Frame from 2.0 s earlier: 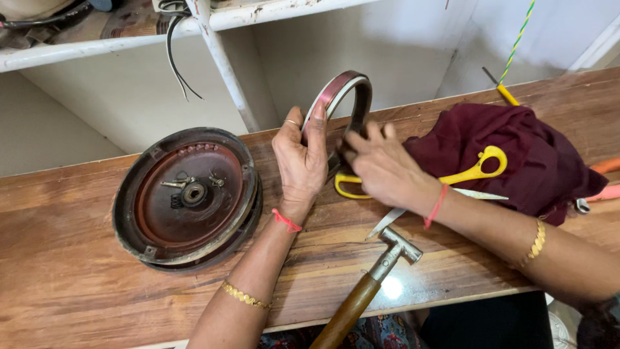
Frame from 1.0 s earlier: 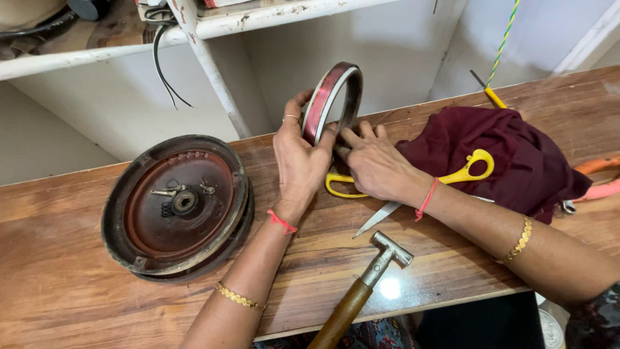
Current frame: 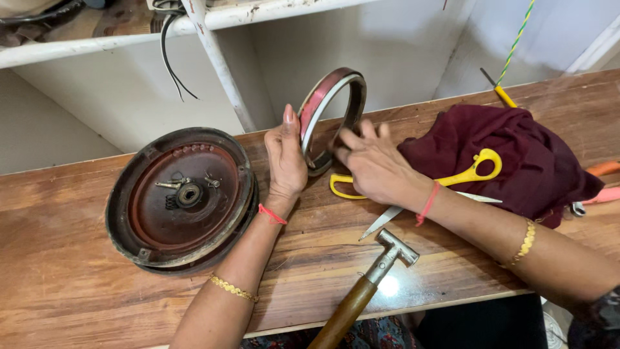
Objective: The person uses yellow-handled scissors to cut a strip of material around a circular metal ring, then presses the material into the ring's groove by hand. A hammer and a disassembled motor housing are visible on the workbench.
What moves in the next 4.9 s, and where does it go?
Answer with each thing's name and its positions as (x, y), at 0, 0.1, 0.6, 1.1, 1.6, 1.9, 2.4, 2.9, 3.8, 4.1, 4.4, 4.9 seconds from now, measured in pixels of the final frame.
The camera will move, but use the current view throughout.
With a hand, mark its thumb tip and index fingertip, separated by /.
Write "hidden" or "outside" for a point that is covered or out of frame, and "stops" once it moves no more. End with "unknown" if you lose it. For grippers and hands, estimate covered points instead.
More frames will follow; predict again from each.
metal rotor ring with reddish outer band: (332, 121) (334, 123) (333, 123) (331, 123) (320, 130) (329, 124) (328, 126) (329, 124) stops
small dark piece of sandpaper: (336, 145) (341, 140) (338, 141) (335, 147) (332, 154) (343, 139) (345, 134) (341, 141) (362, 150) (362, 142) (358, 145) (351, 152)
left hand: (288, 115)/(302, 147) (291, 113)/(305, 145) (291, 116)/(304, 146) (285, 126)/(312, 148) (323, 121)/(302, 140) (323, 134)/(327, 136) (322, 137)/(321, 138) (323, 136)/(321, 140) (322, 137)/(316, 137) (323, 127)/(305, 139) (323, 128)/(311, 131) (327, 132)/(318, 123)
right hand: (357, 173)/(336, 149) (357, 167)/(340, 140) (355, 168)/(338, 144) (344, 173)/(329, 149) (339, 179)/(326, 159) (349, 163)/(337, 137) (352, 165)/(338, 136) (358, 168)/(341, 145) (371, 153)/(354, 147) (373, 138)/(358, 134) (371, 143)/(350, 129) (362, 151)/(347, 137)

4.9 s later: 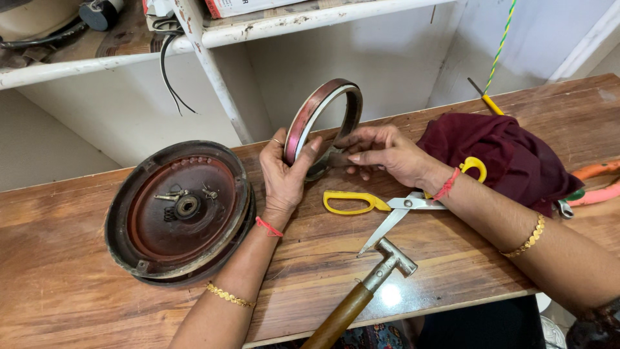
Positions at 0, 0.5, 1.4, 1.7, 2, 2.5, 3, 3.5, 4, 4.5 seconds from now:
small dark piece of sandpaper: (343, 158) (343, 154) (340, 156) (341, 158) (340, 153) (338, 152) (339, 155) (350, 152) (332, 153) (316, 172)
left hand: (318, 139)/(309, 131) (329, 154)/(318, 140) (333, 162)/(327, 126) (332, 160)/(315, 108) (331, 159)/(314, 107) (331, 161)/(315, 112) (333, 160)/(327, 150) (300, 125)/(307, 139) (274, 120)/(294, 154) (275, 127)/(297, 157)
right hand: (353, 157)/(338, 144) (351, 147)/(342, 145) (353, 138)/(354, 123) (343, 159)/(353, 124) (335, 164)/(340, 127) (340, 158)/(334, 142) (346, 153)/(340, 145) (357, 155)/(352, 145) (343, 163)/(333, 155) (340, 178)/(329, 168)

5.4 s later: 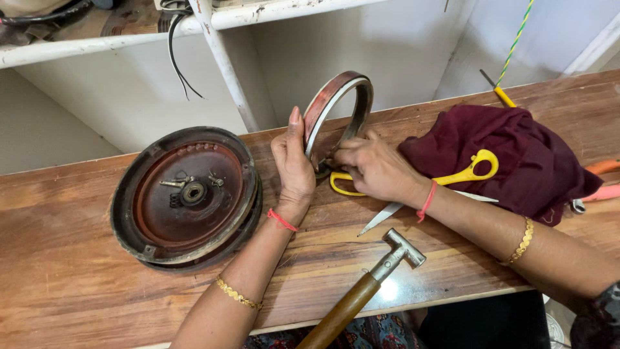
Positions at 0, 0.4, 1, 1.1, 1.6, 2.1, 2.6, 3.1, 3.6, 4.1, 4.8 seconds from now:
metal rotor ring with reddish outer band: (337, 123) (338, 124) (342, 112) (346, 110) (345, 122) (335, 120) (334, 118) (335, 118) (339, 113) (332, 126) (339, 118)
small dark piece of sandpaper: (330, 161) (332, 161) (346, 147) (348, 145) hidden hidden hidden hidden (336, 148) hidden hidden
left hand: (292, 112)/(309, 146) (296, 113)/(316, 146) (279, 123)/(307, 143) (291, 127)/(301, 122) (294, 104)/(313, 143) (283, 116)/(303, 144) (282, 117)/(304, 141) (283, 117)/(304, 144) (281, 113)/(316, 135) (285, 108)/(306, 139) (293, 115)/(312, 145)
right hand: (351, 171)/(336, 163) (351, 170)/(340, 165) (364, 162)/(349, 154) (365, 157)/(350, 147) (365, 157)/(354, 151) (362, 159)/(353, 149) (359, 158)/(350, 149) (359, 156)/(349, 149) (358, 167)/(341, 152) (354, 162)/(344, 145) (357, 165)/(344, 154)

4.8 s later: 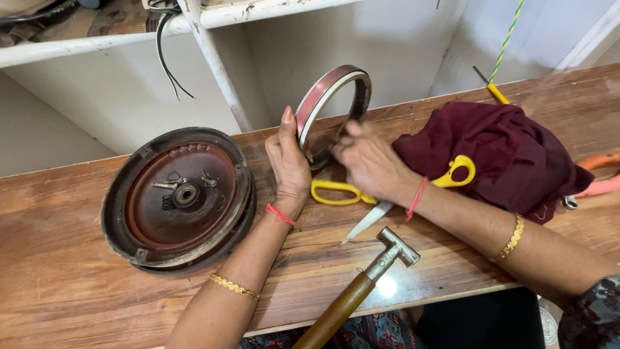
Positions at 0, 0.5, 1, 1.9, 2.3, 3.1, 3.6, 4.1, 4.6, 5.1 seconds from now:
metal rotor ring with reddish outer band: (332, 117) (331, 118) (321, 121) (319, 127) (324, 131) (341, 142) (348, 146) (355, 143) stops
small dark piece of sandpaper: hidden (328, 153) (354, 132) (354, 147) (349, 162) (355, 174) (337, 172) (339, 190) stops
left hand: (285, 115)/(306, 145) (281, 113)/(303, 143) (261, 109)/(294, 122) (255, 115)/(285, 138) (262, 115)/(288, 137) (281, 113)/(307, 138) (298, 110)/(318, 136) (297, 114)/(315, 133) stops
right hand: (351, 165)/(338, 153) (344, 167)/(333, 161) (358, 126)/(346, 121) (355, 153)/(342, 142) (344, 170)/(331, 161) (342, 186)/(329, 180) (335, 184)/(326, 170) (327, 186)/(331, 179) (327, 183)/(336, 179) (327, 181)/(338, 178)

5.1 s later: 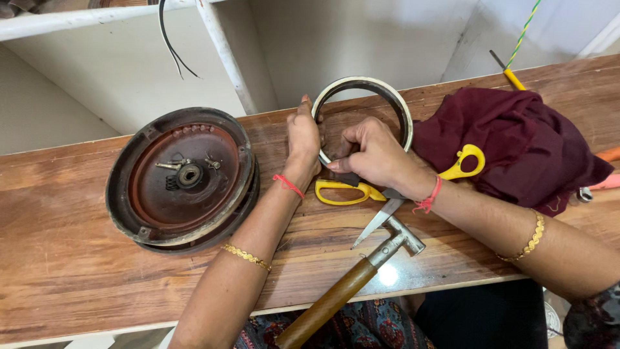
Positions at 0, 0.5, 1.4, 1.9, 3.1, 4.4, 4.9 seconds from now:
small dark piece of sandpaper: (346, 175) (350, 176) (361, 177) (363, 178) (368, 179) (353, 179) (354, 180)
right hand: (331, 167)/(343, 164) (335, 168)/(347, 164) (346, 174)/(354, 165) (350, 175)/(357, 165) (352, 178)/(361, 170) (338, 176)/(350, 166) (340, 175)/(351, 165)

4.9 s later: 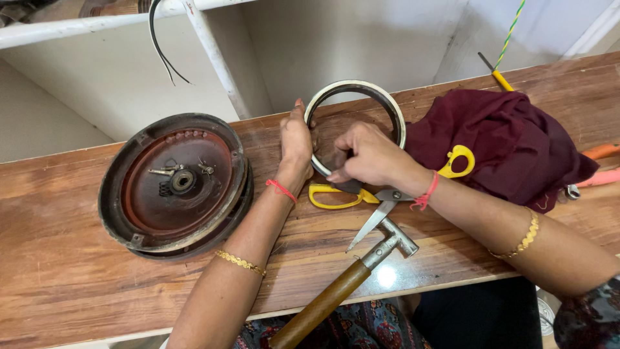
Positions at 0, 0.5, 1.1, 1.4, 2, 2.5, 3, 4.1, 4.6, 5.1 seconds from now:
metal rotor ring with reddish outer band: (355, 131) (355, 131) (341, 135) (341, 134) (351, 129) (353, 131) (356, 133) stops
small dark piece of sandpaper: (347, 182) (353, 182) (362, 181) (351, 183) (345, 184) (347, 186) (340, 183) (342, 161) (341, 159) (338, 158)
left hand: (296, 99)/(311, 121) (297, 101)/(313, 122) (283, 105)/(312, 116) (288, 110)/(306, 108) (293, 99)/(307, 119) (296, 105)/(311, 112) (298, 106)/(317, 107) (302, 103)/(320, 112) (300, 103)/(322, 105) (301, 102)/(318, 115)
right hand: (334, 178)/(344, 168) (339, 180)/(350, 170) (344, 186)/(353, 176) (336, 181)/(346, 172) (332, 178)/(342, 173) (334, 181)/(346, 175) (329, 179)/(338, 175) (333, 175)/(323, 168) (333, 175)/(331, 163) (330, 175)/(329, 166)

